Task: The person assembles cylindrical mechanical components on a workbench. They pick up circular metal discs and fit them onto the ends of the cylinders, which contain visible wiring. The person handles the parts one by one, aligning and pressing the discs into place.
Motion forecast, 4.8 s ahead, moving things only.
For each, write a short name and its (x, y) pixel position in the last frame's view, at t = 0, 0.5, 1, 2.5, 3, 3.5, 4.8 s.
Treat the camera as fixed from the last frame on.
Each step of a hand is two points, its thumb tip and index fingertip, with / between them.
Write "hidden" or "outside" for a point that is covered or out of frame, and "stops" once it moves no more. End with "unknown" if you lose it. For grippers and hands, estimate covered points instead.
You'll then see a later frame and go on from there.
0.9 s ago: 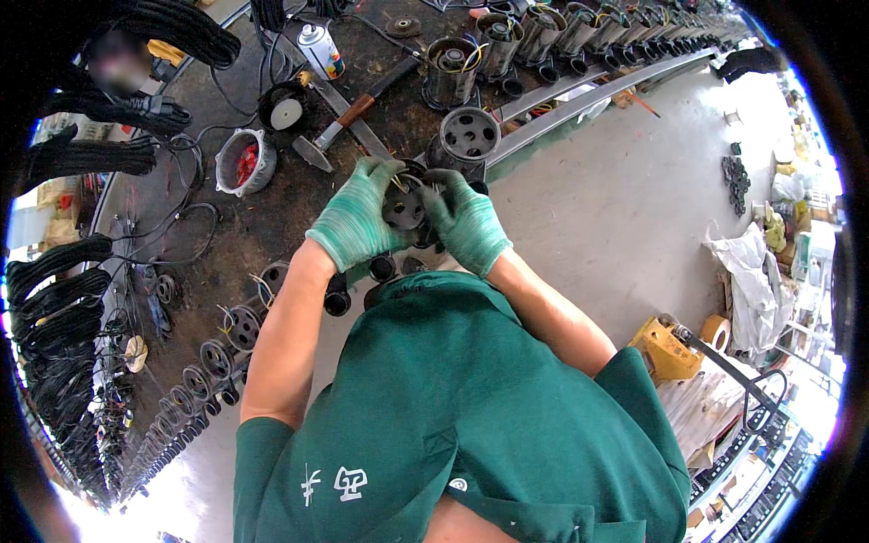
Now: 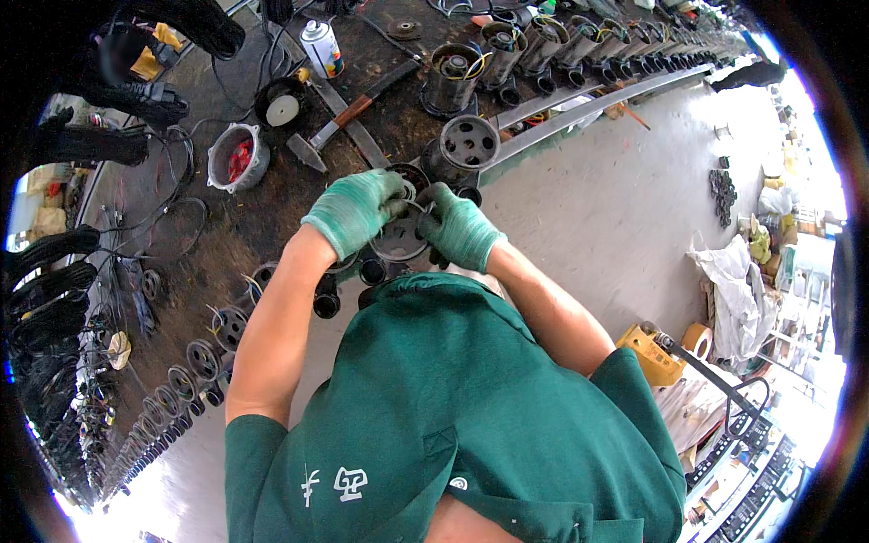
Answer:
round metal disc with holes: (399, 233) (406, 196) (397, 202) (411, 185) hidden hidden hidden
round metal disc with holes: (470, 141) (470, 141) (470, 141) (412, 110) (459, 149) (501, 128) (479, 157)
left hand: (399, 207)/(402, 189) (378, 213)/(379, 192) (379, 217)/(379, 197) (413, 127)/(362, 95) (470, 184)/(423, 105) (477, 143)/(443, 85) (441, 170)/(437, 154)
right hand: (423, 218)/(424, 198) (398, 175)/(371, 167) (414, 208)/(370, 182) (491, 159)/(479, 136) (486, 141)/(472, 118) (518, 167)/(511, 149) (498, 182)/(486, 172)

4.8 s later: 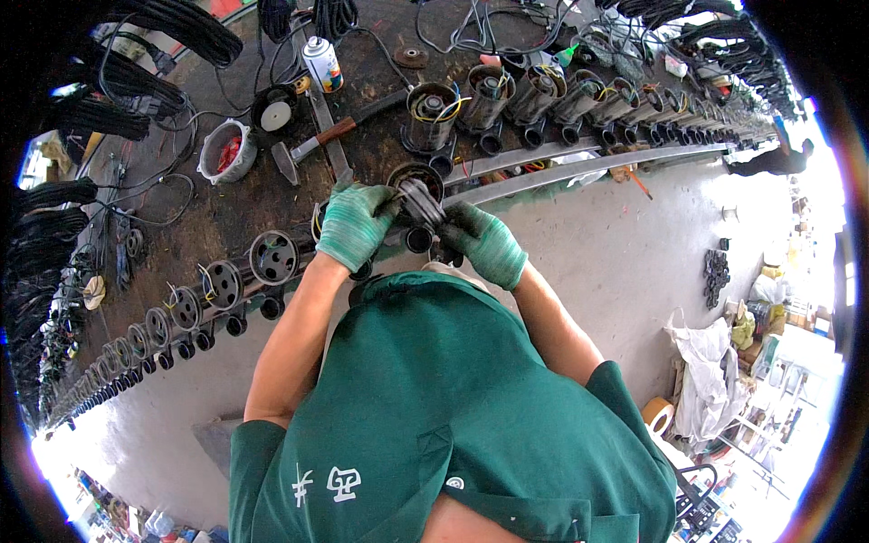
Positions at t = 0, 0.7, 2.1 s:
round metal disc with holes: (422, 205) (417, 206) (407, 196)
left hand: (392, 209)/(392, 192) (407, 211)/(403, 177) (399, 213)/(394, 195)
right hand: (441, 231)/(435, 219) (450, 232)/(439, 221) (411, 225)/(393, 164)

